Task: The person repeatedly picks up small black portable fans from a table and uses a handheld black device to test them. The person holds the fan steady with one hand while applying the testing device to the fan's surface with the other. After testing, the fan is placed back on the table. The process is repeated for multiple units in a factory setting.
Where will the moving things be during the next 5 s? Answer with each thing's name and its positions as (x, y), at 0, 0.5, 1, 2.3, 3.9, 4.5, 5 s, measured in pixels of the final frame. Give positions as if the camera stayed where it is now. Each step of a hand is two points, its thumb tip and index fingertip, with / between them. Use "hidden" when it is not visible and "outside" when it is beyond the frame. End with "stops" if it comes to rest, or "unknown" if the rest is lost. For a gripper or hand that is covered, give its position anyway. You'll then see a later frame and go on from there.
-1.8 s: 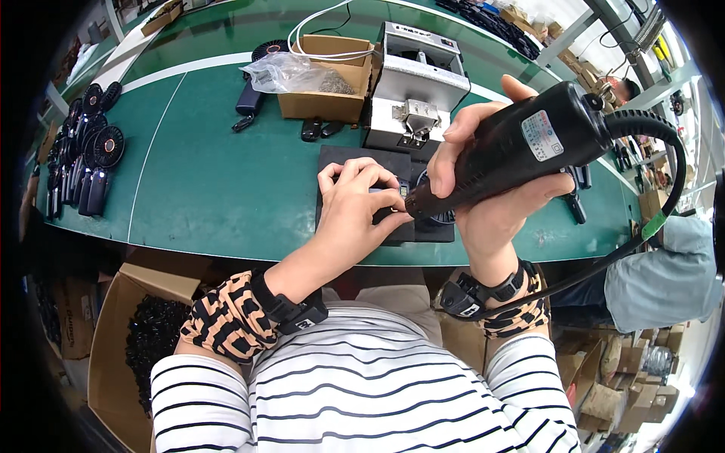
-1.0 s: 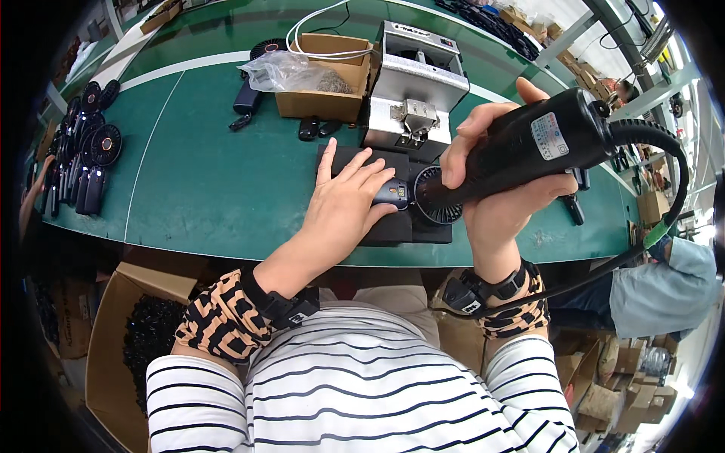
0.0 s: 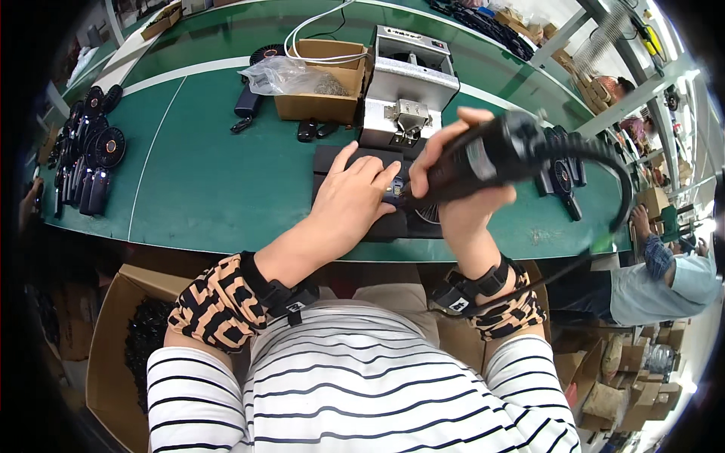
black electric screwdriver: (476, 161) (523, 156) (514, 165) (611, 205) (454, 58) (455, 101) (459, 97)
dark handheld fan: (403, 191) (352, 151) (175, 123) (113, 164) stops
dark handheld fan: hidden hidden hidden (528, 155) (402, 189) stops
left hand: (386, 209)/(392, 171) (337, 188)/(330, 167) (178, 154)/(169, 146) (534, 188)/(539, 185) (383, 206)/(380, 170) stops
right hand: (525, 195)/(455, 100) (584, 161)/(529, 92) (562, 157)/(525, 106) (634, 221)/(607, 174) (500, 45)/(452, 11) (509, 105)/(447, 54) (517, 101)/(459, 46)

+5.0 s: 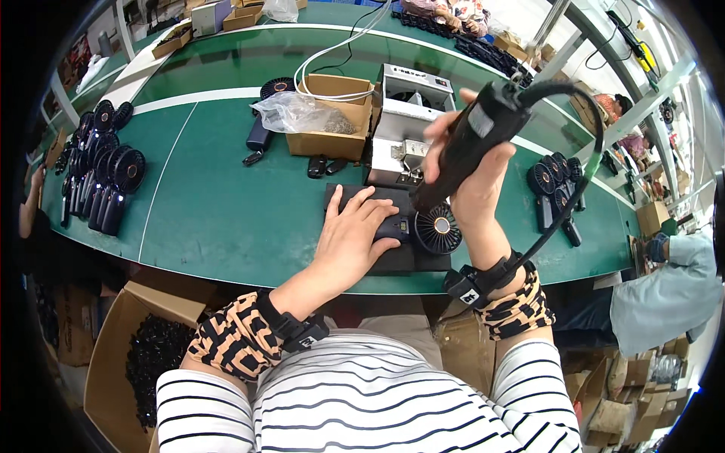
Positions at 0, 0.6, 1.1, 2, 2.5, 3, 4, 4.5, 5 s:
black electric screwdriver: (470, 145) (473, 129) (483, 180) (481, 186) (482, 212) (522, 205) (498, 187) (478, 44) (478, 44)
dark handheld fan: (411, 228) (409, 229) (409, 227) (408, 229) (412, 230) (373, 202) (126, 181) (131, 187) (131, 187)
left hand: (392, 243)/(392, 209) (392, 243)/(393, 210) (392, 242)/(395, 208) (394, 244)/(400, 206) (394, 242)/(400, 203) (359, 235)/(349, 203) (133, 196)/(118, 178) (330, 241)/(343, 219) (402, 264)/(415, 250)
right hand: (525, 152)/(470, 91) (532, 139)/(474, 69) (533, 209)/(479, 120) (526, 216)/(474, 130) (525, 246)/(465, 148) (580, 216)/(529, 138) (527, 173)/(503, 143) (563, 169)/(571, 161) (579, 200)/(582, 198)

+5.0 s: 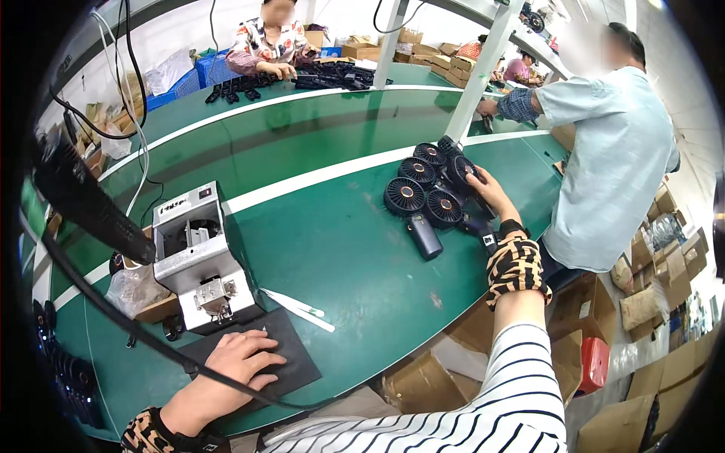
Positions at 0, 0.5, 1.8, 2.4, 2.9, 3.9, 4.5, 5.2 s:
black electric screwdriver: (91, 204) (91, 204) (91, 204) (91, 204) (183, 153) (222, 213) (189, 235) (209, 300)
dark handheld fan: (412, 212) (412, 212) (342, 244) (249, 352) (267, 349) (276, 341) stops
dark handheld fan: (457, 215) (457, 215) (404, 285) (393, 304) stops
dark handheld fan: (469, 181) (452, 184) (373, 226) (346, 258) stops
bunch of dark handheld fans: (428, 166) (427, 164) (346, 189) (336, 188) stops
left hand: (275, 381)/(280, 363) (298, 377)/(306, 358) (355, 298)/(361, 279) (234, 389)/(232, 390) (252, 379)/(233, 352) (262, 368)/(242, 341) stops
right hand: (467, 173)/(472, 165) (453, 175)/(451, 175) (379, 208)/(386, 192) (379, 197)/(390, 177) (136, 184)/(158, 117) (162, 229)/(180, 156) (162, 240)/(155, 183) (197, 345)/(167, 240)

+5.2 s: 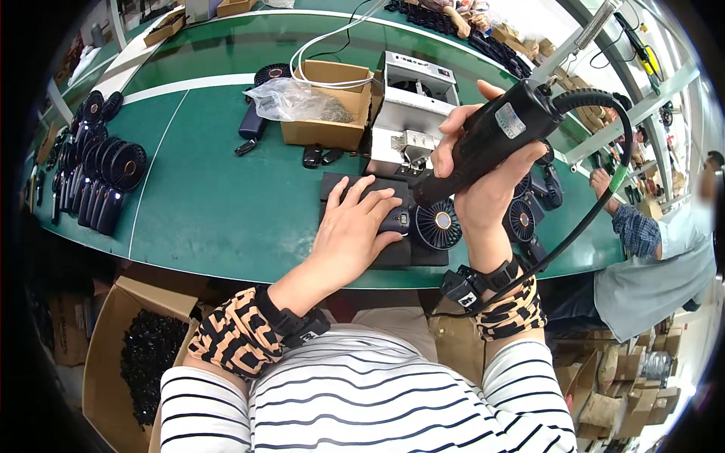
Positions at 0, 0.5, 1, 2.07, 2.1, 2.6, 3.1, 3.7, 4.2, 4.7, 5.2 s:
black electric screwdriver: (487, 142) (482, 163) (500, 107) (495, 186) (497, 186) (493, 226) (518, 195) (521, 195) (608, 200) (625, 225) (556, 156)
dark handheld fan: (122, 183) (122, 183) (122, 183) (122, 183) (122, 183) (122, 183) (122, 183) (138, 176) (140, 184) stops
dark handheld fan: (411, 222) (410, 222) (414, 221) (410, 222) (410, 222) (406, 222) (351, 180) (148, 161) hidden hidden hidden
dark handheld fan: (527, 234) (527, 234) (527, 234) (527, 234) (527, 234) (527, 234) (527, 234) (527, 234) (527, 234) (510, 228) (409, 215)
left hand: (394, 236)/(396, 202) (395, 239)/(396, 205) (395, 236)/(396, 203) (394, 235)/(395, 201) (394, 235)/(395, 201) (391, 236)/(401, 198) (335, 211)/(321, 187) (139, 200)/(123, 178) (471, 266)/(481, 254) (531, 252)/(549, 236) (383, 211)/(366, 181)
right hand: (555, 155)/(475, 81) (546, 179)/(461, 123) (558, 123)/(485, 54) (559, 213)/(486, 123) (558, 212)/(486, 125) (543, 267)/(467, 163) (585, 209)/(519, 135) (572, 203)/(521, 144) (645, 209)/(604, 150) (662, 238)/(635, 186) (609, 163)/(556, 100)

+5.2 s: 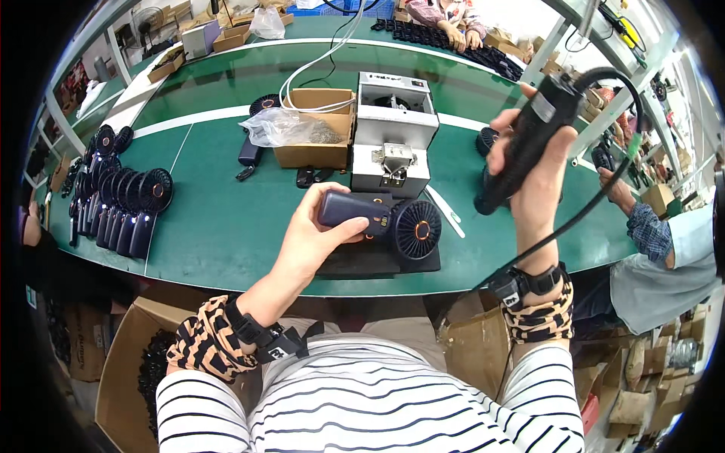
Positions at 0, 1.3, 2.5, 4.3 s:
black electric screwdriver: (529, 142) (440, 141) (434, 112) (448, 207)
left hand: (368, 221)/(353, 194) (380, 246)/(378, 213) (379, 247)/(377, 214) (380, 248)/(384, 207)
right hand: (582, 134)/(523, 85) (490, 141)/(426, 87) (487, 105)/(427, 59) (498, 234)/(422, 150)

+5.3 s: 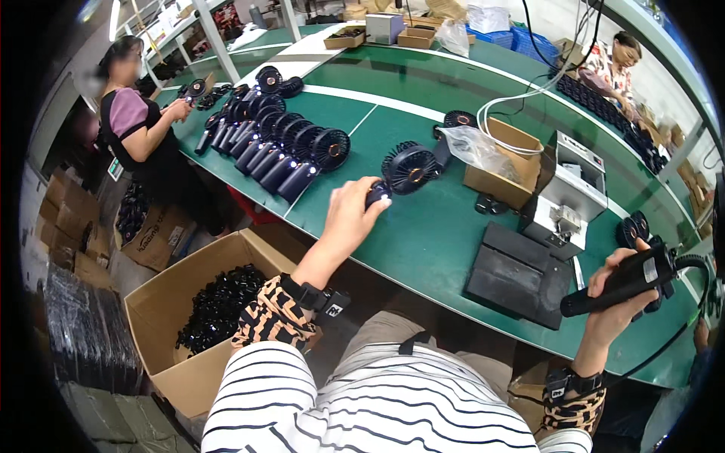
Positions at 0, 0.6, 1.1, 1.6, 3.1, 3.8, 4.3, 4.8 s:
black electric screwdriver: (623, 281) (659, 273) (684, 298) (691, 315) (618, 217) (607, 249) (617, 188) (624, 245)
dark handheld fan: (398, 178) (337, 174) stops
dark handheld fan: (635, 275) (635, 275) (634, 276) (624, 269) (552, 280) stops
left hand: (385, 205)/(376, 184) (522, 285)/(532, 270) (630, 311)/(641, 302) (625, 277)/(626, 251) (522, 290)/(532, 261) stops
right hand: (657, 295)/(636, 235) (684, 281)/(668, 229) (704, 308)/(695, 261) unknown

